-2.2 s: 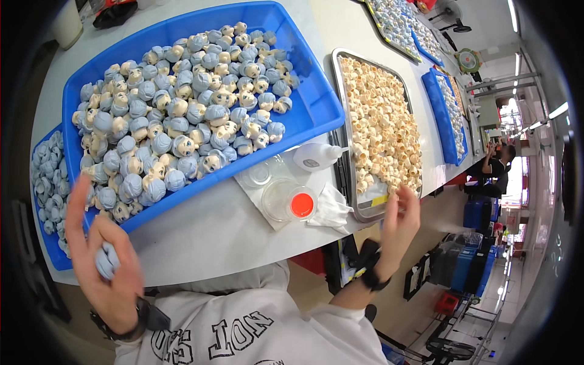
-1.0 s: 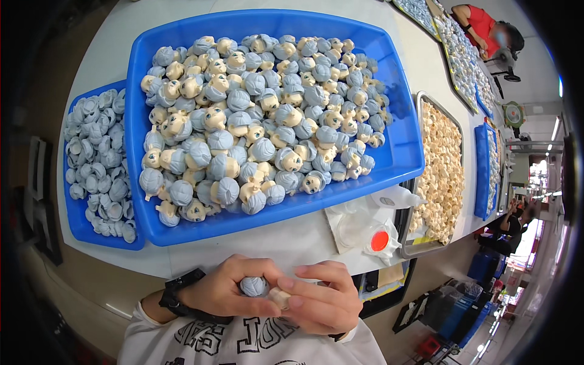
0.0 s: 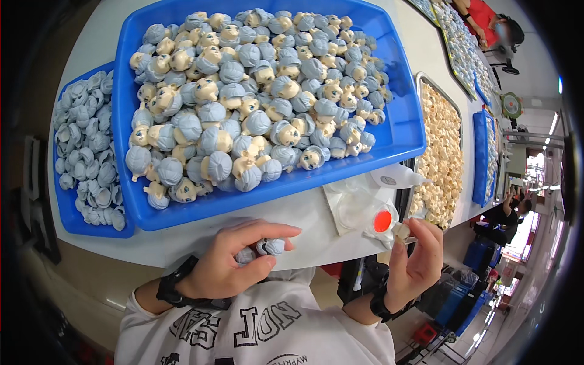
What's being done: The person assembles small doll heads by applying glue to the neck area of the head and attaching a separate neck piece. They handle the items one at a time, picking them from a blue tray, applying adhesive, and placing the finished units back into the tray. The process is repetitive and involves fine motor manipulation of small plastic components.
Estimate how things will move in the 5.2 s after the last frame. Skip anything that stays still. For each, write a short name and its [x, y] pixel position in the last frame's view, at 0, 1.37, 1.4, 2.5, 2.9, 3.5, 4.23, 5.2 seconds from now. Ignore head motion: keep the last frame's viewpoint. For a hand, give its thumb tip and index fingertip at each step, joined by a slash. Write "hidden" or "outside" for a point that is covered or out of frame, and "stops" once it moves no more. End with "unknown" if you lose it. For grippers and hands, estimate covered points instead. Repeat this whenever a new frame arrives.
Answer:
cream doll head: [401, 232] [389, 228] [388, 228] [391, 234] [296, 265] [272, 273] hidden [185, 163]
light blue doll hair piece: [271, 246] [276, 254] [276, 254] [282, 256] [282, 259] [267, 272] hidden [182, 153]
left hand: [270, 264]/[289, 235] [272, 272]/[288, 230] [273, 272]/[287, 227] [270, 271]/[279, 242] [270, 270]/[283, 244] [265, 281]/[270, 244] [227, 274]/[249, 250] [269, 295]/[279, 278]
right hand: [395, 242]/[412, 220] [386, 237]/[395, 219] [386, 237]/[395, 219] [381, 248]/[396, 235] [300, 274]/[302, 258] [279, 290]/[281, 262] [259, 325]/[273, 291] [300, 314]/[297, 306]

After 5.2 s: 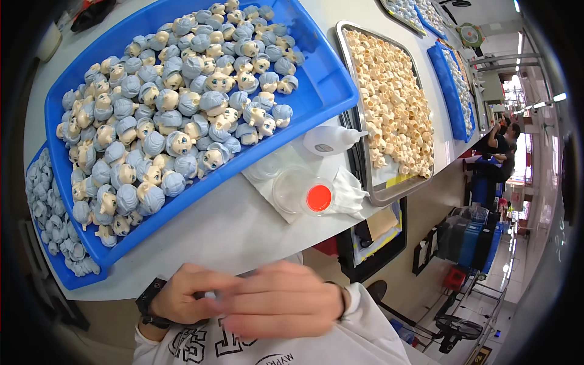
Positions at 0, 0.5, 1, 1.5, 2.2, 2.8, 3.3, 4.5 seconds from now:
cream doll head: hidden [269, 291] [339, 208] [337, 207] [341, 210] [227, 291] [218, 287] [120, 243]
light blue doll hair piece: [209, 297] [204, 285] [202, 272] [194, 265] [211, 270] [211, 276] [207, 284] [123, 245]
left hand: [220, 305]/[240, 284] [204, 294]/[231, 277] [191, 277]/[216, 248] [182, 273]/[214, 251] [206, 287]/[208, 251] [213, 300]/[203, 256] [215, 304]/[195, 267] [107, 257]/[134, 202]
right hand: [257, 320]/[245, 313] [280, 279]/[273, 269] [340, 223]/[343, 195] [337, 219]/[339, 194] [340, 225]/[346, 202] [237, 295]/[221, 279] [227, 300]/[219, 269] [397, 172]/[401, 165]

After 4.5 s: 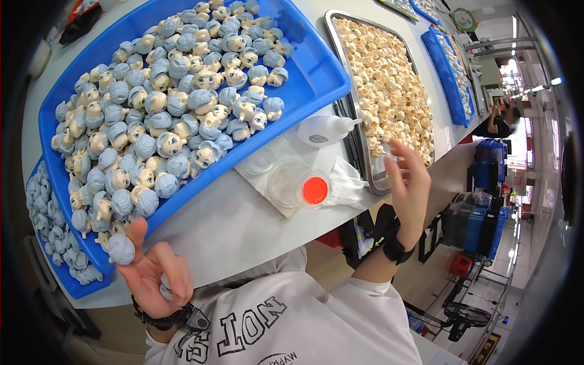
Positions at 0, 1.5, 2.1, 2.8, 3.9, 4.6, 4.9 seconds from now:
cream doll head: [119, 248] [118, 229] stops
cream doll head: hidden [325, 195] [330, 200] [281, 283] hidden [225, 302] [107, 250]
light blue doll hair piece: [121, 250] [118, 229] stops
light blue doll hair piece: hidden [207, 274] [204, 270] [214, 280] [187, 283] [217, 303] [107, 250]
light blue doll hair piece: hidden hidden hidden [188, 280] hidden [187, 287] [166, 295]
left hand: [107, 263]/[129, 207] [195, 270]/[221, 255] [205, 271]/[224, 257] [209, 285]/[211, 263] [159, 261]/[183, 221] [204, 320]/[219, 284] [124, 295]/[140, 209]
right hand: [394, 157]/[397, 150] [328, 209]/[330, 186] [333, 214]/[340, 194] [269, 293]/[275, 264] [205, 294]/[184, 260] [210, 318]/[205, 279] [279, 319]/[289, 256]

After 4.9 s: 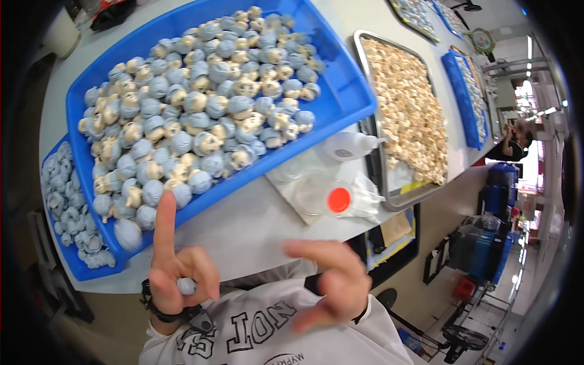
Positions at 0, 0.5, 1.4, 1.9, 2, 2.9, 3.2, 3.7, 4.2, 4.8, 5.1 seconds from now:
cream doll head: [128, 235] [138, 226] stops
cream doll head: hidden hidden [224, 301] [224, 297] [223, 301] [359, 213] [350, 206] [348, 207] [351, 211] [331, 238] [245, 288]
light blue doll hair piece: [186, 286] hidden hidden hidden hidden [243, 282] [241, 281] [240, 280] [239, 271] [235, 266] [231, 271]
left hand: [143, 280]/[170, 200] [251, 296]/[265, 284] [242, 318]/[257, 286] [247, 319]/[253, 290] [249, 321]/[255, 293] [251, 292]/[267, 275] [254, 295]/[263, 276] [253, 294]/[263, 272] [245, 286]/[254, 256] [237, 282]/[243, 249] [241, 289]/[237, 259]
right hand: [297, 318]/[320, 256] [400, 177]/[403, 168] [250, 302]/[235, 296] [255, 308]/[242, 278] [256, 309]/[245, 277] [359, 222]/[373, 201] [353, 217]/[365, 195] [351, 218]/[361, 194] [353, 223]/[365, 202] [321, 249]/[346, 234] [255, 300]/[266, 280]

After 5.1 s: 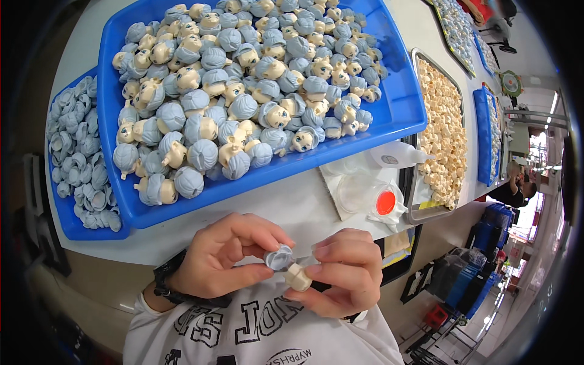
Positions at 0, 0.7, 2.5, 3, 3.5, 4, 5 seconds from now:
cream doll head: [297, 277] [285, 270] [152, 191] [152, 191] [152, 191] [152, 191] hidden
light blue doll hair piece: [278, 258] [278, 262] [151, 197] [151, 197] [151, 197] [151, 197] hidden
left hand: [269, 276]/[274, 244] [271, 293]/[273, 255] [119, 219]/[78, 183] [117, 217]/[76, 189] [112, 210]/[78, 192] [99, 232]/[67, 202] [262, 213]/[267, 98]
right hand: [282, 289]/[308, 270] [280, 279]/[294, 261] [308, 273]/[313, 271] [288, 263]/[288, 255] [253, 276]/[248, 249] [207, 222]/[227, 142] [258, 286]/[249, 245]

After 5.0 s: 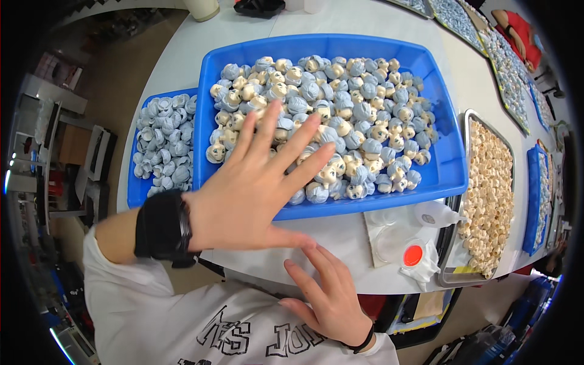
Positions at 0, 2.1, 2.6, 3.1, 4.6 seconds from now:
left hand: [308, 240]/[329, 151] [297, 191]/[326, 117] [405, 169]/[412, 131] [326, 172]/[355, 145] [132, 178]/[123, 131]
right hand: [284, 301]/[290, 264] [314, 281]/[312, 272] [315, 277]/[315, 267] [312, 272]/[313, 264] [310, 271]/[308, 265]

